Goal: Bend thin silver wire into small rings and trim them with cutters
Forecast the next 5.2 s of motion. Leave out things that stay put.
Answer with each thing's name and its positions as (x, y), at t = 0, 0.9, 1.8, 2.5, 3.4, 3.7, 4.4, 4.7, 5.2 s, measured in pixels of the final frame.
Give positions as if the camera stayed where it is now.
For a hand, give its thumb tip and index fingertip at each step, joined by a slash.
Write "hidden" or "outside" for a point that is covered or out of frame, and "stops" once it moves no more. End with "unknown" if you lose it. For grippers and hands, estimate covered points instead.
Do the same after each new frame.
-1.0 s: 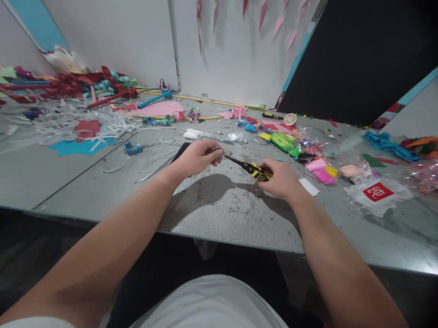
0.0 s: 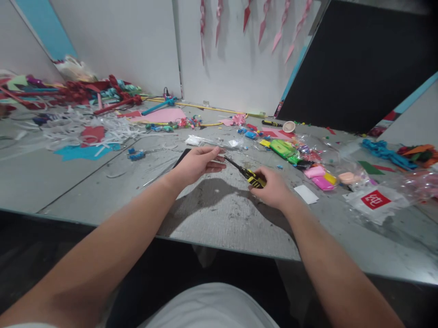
left hand: (222, 147)/(224, 153) (224, 151)/(223, 156) (222, 155)/(218, 156) (222, 156)/(219, 152) (221, 158)/(223, 152) (222, 163)/(224, 154) (225, 156)/(222, 150) stops
right hand: (251, 187)/(252, 178) (248, 187)/(249, 176) (252, 185)/(251, 171) (250, 181)/(252, 165) stops

